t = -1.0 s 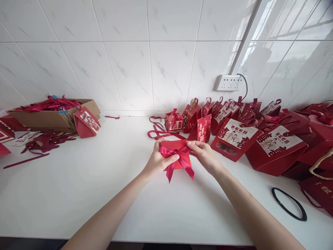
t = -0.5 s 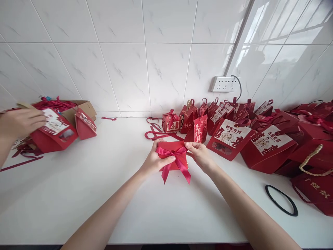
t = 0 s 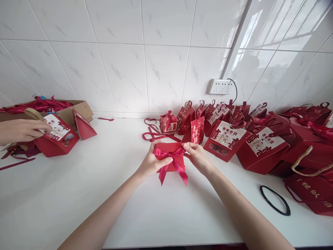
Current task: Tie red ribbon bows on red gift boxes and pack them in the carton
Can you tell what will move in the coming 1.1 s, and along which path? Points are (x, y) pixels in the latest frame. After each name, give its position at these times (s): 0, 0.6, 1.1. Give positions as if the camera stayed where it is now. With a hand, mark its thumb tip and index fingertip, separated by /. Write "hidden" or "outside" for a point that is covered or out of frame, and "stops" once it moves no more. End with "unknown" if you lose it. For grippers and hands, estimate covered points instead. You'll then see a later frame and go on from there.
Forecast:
right hand: (182, 144)/(182, 152) (183, 143)/(180, 152) (183, 165)/(176, 138)

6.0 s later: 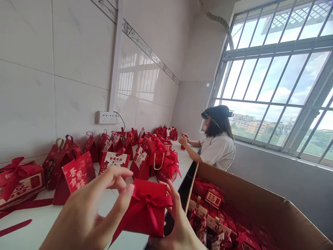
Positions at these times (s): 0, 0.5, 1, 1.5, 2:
red gift box with ribbon bow: (146, 207) (174, 203) (170, 211) (171, 214) (171, 215)
right hand: (150, 238)/(167, 180) (179, 230)/(194, 174) outside/(191, 179) outside/(190, 181) outside/(191, 182)

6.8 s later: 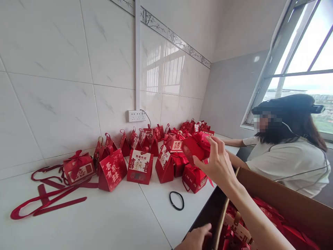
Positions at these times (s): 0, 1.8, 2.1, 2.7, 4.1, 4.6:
red gift box with gold emblem and ribbon: hidden outside (73, 219) (78, 217) (77, 222) (85, 222)
left hand: outside/(208, 220) (67, 209)/(92, 207) (27, 232)/(52, 203) (65, 241)/(55, 203) (50, 244)/(55, 208) (17, 234)/(9, 249)
right hand: (195, 155)/(204, 137) outside/(84, 204) (73, 238)/(82, 187) (86, 218)/(95, 205) (97, 208)/(110, 209) (114, 190)/(115, 191)

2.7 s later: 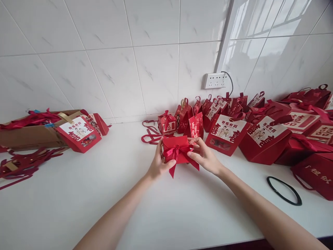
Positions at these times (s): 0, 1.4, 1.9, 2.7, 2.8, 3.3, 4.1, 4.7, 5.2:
red gift box with gold emblem and ribbon: (176, 151) (176, 153) (182, 156) (184, 158) (184, 158) (184, 157) (184, 159) (185, 159) (186, 162)
left hand: (177, 160)/(164, 136) (169, 157)/(165, 139) (155, 143)/(152, 149) (134, 137)/(128, 147) (131, 136)/(132, 141) (151, 142)/(149, 137) (171, 150)/(165, 157) (171, 153)/(165, 159) (171, 155)/(164, 162)
right hand: (190, 152)/(190, 147) (197, 149)/(205, 154) (206, 141)/(206, 143) (230, 125)/(236, 131) (231, 124)/(237, 131) (256, 117)/(249, 130) (193, 143)/(199, 152) (196, 148)/(195, 154) (198, 152)/(203, 158)

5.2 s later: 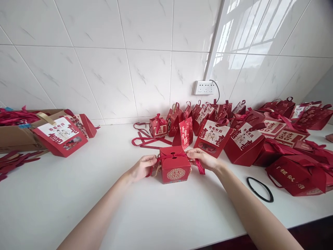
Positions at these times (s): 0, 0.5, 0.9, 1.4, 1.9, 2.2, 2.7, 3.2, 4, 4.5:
red gift box with gold emblem and ribbon: (175, 165) (175, 166) (175, 166) (183, 171) (180, 170) (180, 171) (181, 173) (179, 173) (181, 175) (181, 175)
left hand: (160, 159)/(154, 165) (165, 156)/(159, 164) (164, 157)/(154, 163) (172, 162)/(162, 168) (168, 167)/(166, 163) (168, 161)/(165, 166) (177, 155)/(176, 160) (178, 149)/(174, 151) (179, 154)/(183, 161) (178, 153)/(181, 164)
right hand: (187, 155)/(191, 161) (186, 152)/(188, 158) (187, 158)/(194, 162) (188, 154)/(187, 160) (181, 154)/(176, 157) (179, 153)/(182, 150) (180, 155)/(176, 156) (180, 154)/(179, 157) (182, 153)/(181, 155) (183, 159)/(183, 158)

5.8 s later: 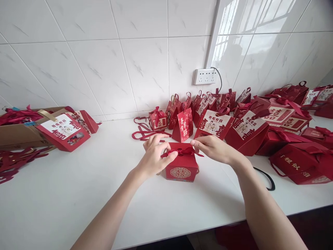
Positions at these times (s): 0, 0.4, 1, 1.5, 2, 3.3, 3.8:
red gift box with gold emblem and ribbon: (181, 163) (181, 163) (179, 159) (176, 156) (175, 158) (176, 165) (176, 164)
left hand: (174, 152)/(169, 156) (172, 152)/(169, 159) (171, 151)/(169, 157) (168, 144)/(164, 151) (170, 146)/(170, 143) (161, 155)/(158, 161) (165, 153)/(159, 159)
right hand: (189, 142)/(200, 154) (184, 154)/(203, 160) (184, 153)/(200, 156) (182, 152)/(197, 155) (182, 152)/(195, 154) (185, 153)/(198, 155) (183, 153)/(193, 157)

